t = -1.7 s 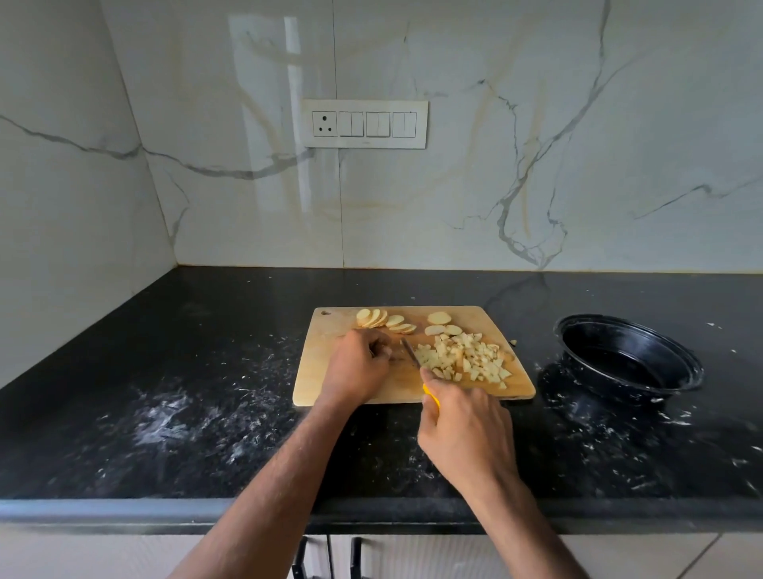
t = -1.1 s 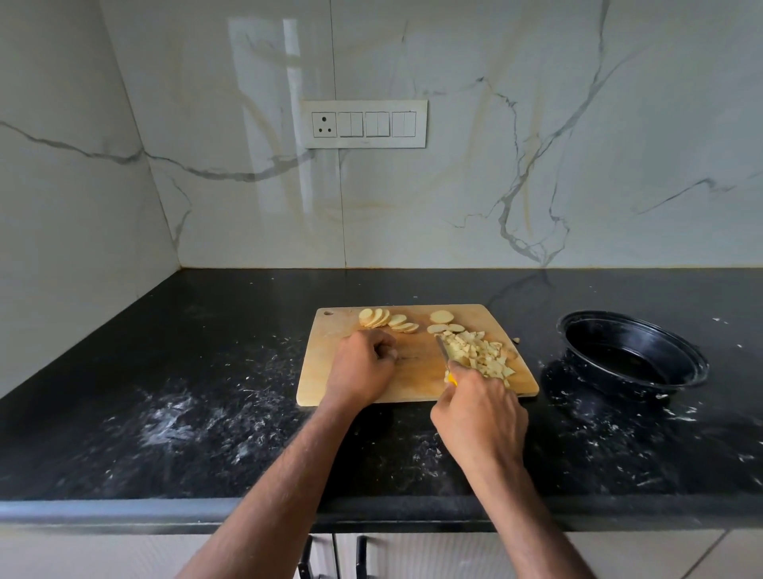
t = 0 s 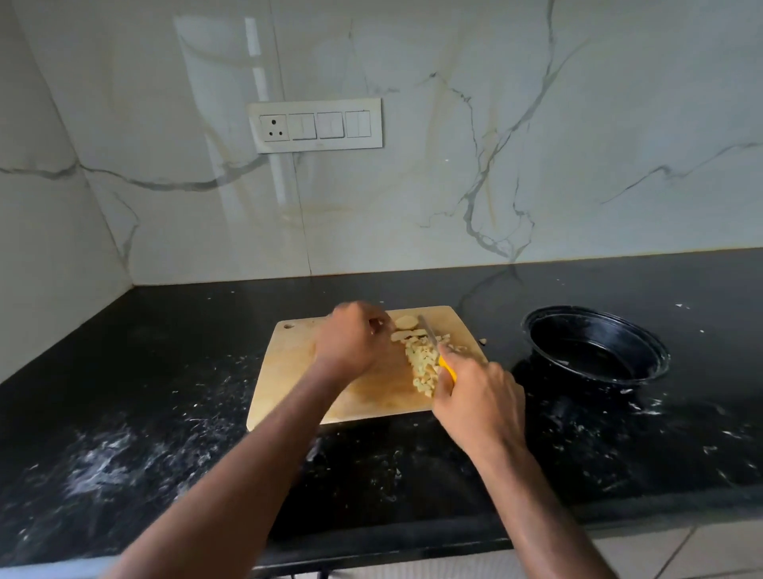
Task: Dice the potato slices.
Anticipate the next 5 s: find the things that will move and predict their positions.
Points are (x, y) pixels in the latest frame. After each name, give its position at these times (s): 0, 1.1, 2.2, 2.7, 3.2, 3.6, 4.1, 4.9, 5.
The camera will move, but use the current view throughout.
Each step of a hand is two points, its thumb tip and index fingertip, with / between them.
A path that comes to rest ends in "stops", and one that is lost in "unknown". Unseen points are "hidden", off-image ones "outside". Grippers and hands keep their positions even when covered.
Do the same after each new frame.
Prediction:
yellow-handled knife: (439, 355) (446, 350) (412, 373) (400, 387) (398, 388) (397, 389) (392, 385) (412, 409) (422, 418)
round potato slice stack: (407, 321) (405, 306) (374, 370) stops
left hand: (391, 320)/(390, 320) (405, 304)/(401, 305) (386, 374)/(373, 362) (384, 369)/(372, 353) (386, 373)/(377, 341) (387, 372)/(379, 332) (385, 377)/(382, 333) (385, 376)/(392, 357) (385, 375)/(394, 357)
right hand: (437, 367)/(434, 330) (443, 364)/(442, 326) (412, 382)/(409, 343) (398, 396)/(394, 361) (395, 399)/(390, 364) (396, 397)/(391, 366) (393, 406)/(388, 384) (420, 425)/(407, 392) (427, 432)/(416, 401)

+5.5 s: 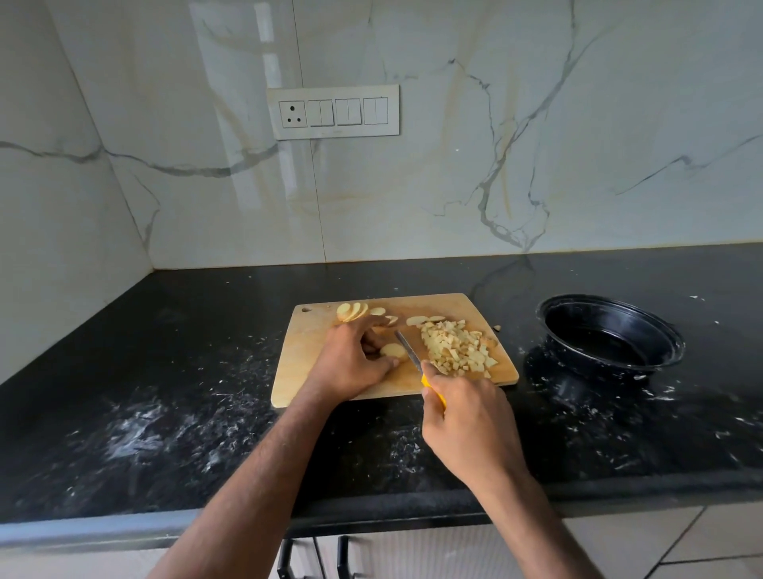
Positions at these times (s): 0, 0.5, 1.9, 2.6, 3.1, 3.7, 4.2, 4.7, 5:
yellow-handled knife: (421, 371) (417, 378) (420, 375) (414, 380) (402, 371) (440, 390) (411, 378) (409, 376) (399, 373)
left hand: (396, 359)/(392, 319) (399, 358)/(393, 315) (395, 360)/(398, 320) (393, 359)/(391, 320) (389, 358)/(398, 342) (392, 358)/(393, 332) (385, 357)/(389, 329) (386, 357)/(384, 326) (384, 359)/(396, 340)
right hand: (422, 385)/(417, 356) (416, 388)/(410, 361) (421, 388)/(418, 362) (417, 390)/(411, 366) (404, 371)/(406, 375) (446, 402)/(438, 376) (413, 387)/(408, 364) (411, 385)/(405, 366) (402, 372)/(398, 362)

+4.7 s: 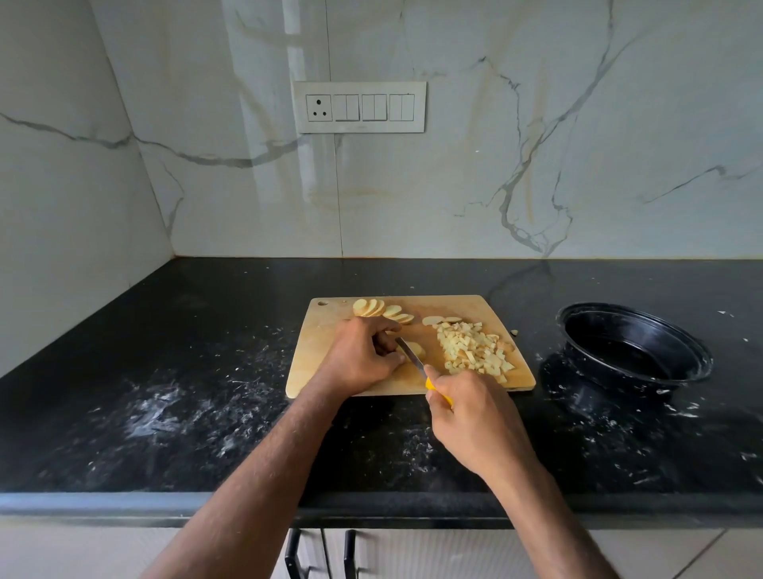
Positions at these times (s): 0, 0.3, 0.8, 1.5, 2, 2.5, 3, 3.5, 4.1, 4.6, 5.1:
yellow-handled knife: (424, 375) (414, 372) (449, 398) (455, 364) (445, 370) (440, 374) (430, 367) (438, 367) (423, 357) (423, 356) (425, 366)
left hand: (401, 354)/(401, 324) (399, 357)/(412, 339) (403, 354)/(413, 339) (420, 352)/(431, 348) (392, 356)/(403, 330) (414, 353)/(393, 350) (412, 352)/(396, 351) (418, 348)/(401, 349) (415, 349)/(405, 343) (413, 348)/(404, 347) (412, 350)/(401, 353)
right hand: (427, 385)/(421, 365) (418, 371)/(414, 361) (460, 411)/(446, 384) (457, 380)/(455, 352) (448, 384)/(443, 358) (443, 385)/(437, 357) (431, 389)/(426, 352) (435, 389)/(431, 356) (422, 372)/(420, 341) (425, 372)/(418, 344) (430, 385)/(421, 351)

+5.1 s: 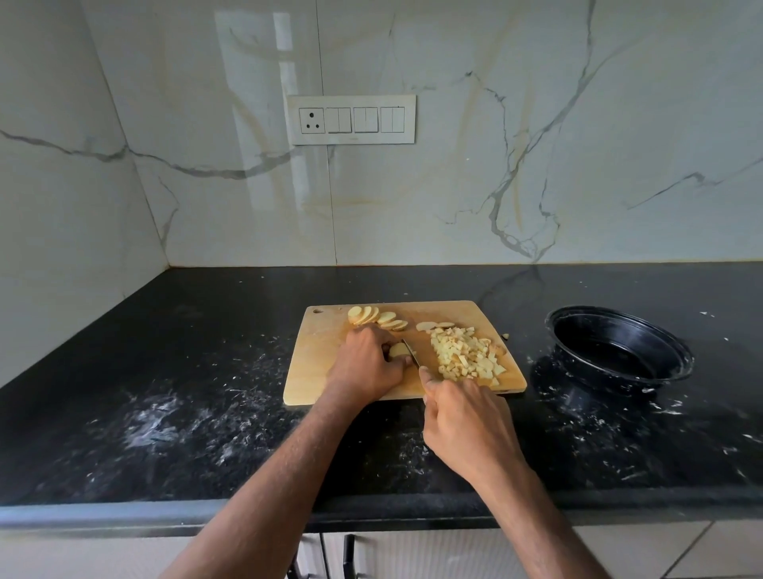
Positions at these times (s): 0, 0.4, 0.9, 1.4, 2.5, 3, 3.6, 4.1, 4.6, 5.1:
yellow-handled knife: (420, 370) (429, 379) (438, 383) (434, 383) (415, 366) (430, 381) (421, 376) (418, 373) (410, 363) (426, 369)
left hand: (407, 355)/(396, 358) (409, 353)/(400, 348) (412, 359)/(406, 343) (411, 360)/(402, 347) stops
right hand: (424, 389)/(415, 356) (433, 401)/(426, 365) (442, 393)/(437, 361) (432, 411)/(430, 375) (419, 381)/(413, 373) (434, 401)/(427, 371) (423, 390)/(417, 358) (420, 393)/(415, 365) (412, 370)/(409, 369) (429, 380)/(421, 355)

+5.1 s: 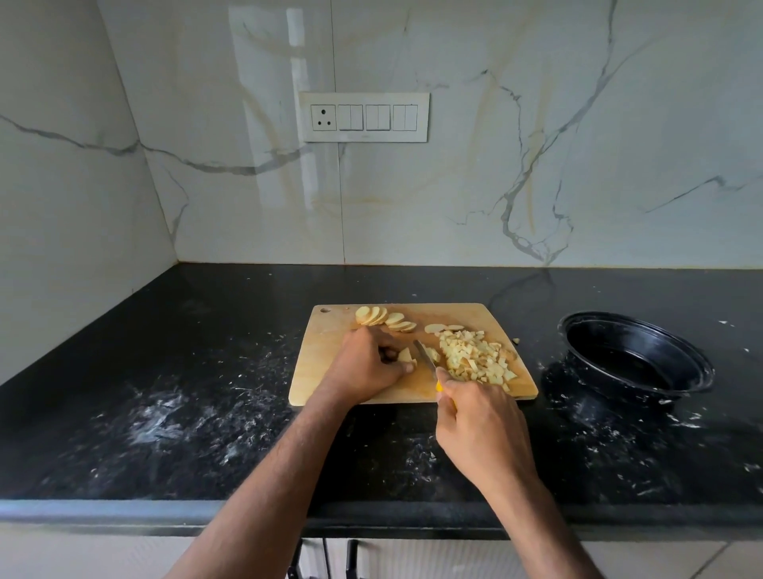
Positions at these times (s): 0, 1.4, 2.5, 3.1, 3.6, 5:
yellow-handled knife: (435, 374) (423, 373) (417, 369) (434, 383) (424, 383) (446, 379)
left hand: (411, 364)/(408, 352) (410, 363)/(396, 359) (408, 360)/(406, 353) (403, 359)/(404, 345) (401, 358)/(399, 350) (400, 352)/(398, 344)
right hand: (438, 385)/(431, 359) (421, 393)/(417, 360) (420, 382)/(412, 362) (435, 399)/(430, 373) (425, 395)/(419, 369) (455, 391)/(451, 367)

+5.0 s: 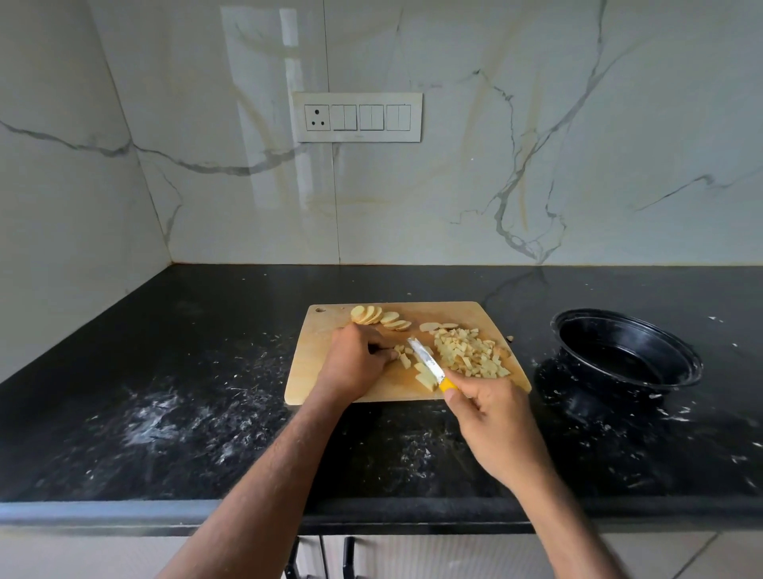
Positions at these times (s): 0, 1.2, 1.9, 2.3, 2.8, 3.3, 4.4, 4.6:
yellow-handled knife: (440, 376) (424, 388) (440, 381) (428, 385) (458, 367) (465, 365) (463, 365) (454, 369)
thin potato slice: (429, 326) (429, 326) (429, 326) (429, 326) (432, 320) (434, 315) (437, 297) (396, 309)
left hand: (395, 351)/(393, 342) (392, 356)/(410, 347) (384, 349)/(392, 349) (392, 349)/(392, 345) (422, 311)/(433, 303) (422, 316)/(430, 317) (429, 300)/(436, 292) (393, 311)/(397, 310)
right hand: (449, 388)/(445, 365) (419, 397)/(428, 380) (434, 400)/(432, 362) (423, 406)/(424, 369) (444, 386)/(451, 363) (449, 380)/(455, 366) (450, 381)/(456, 356) (442, 386)/(447, 358)

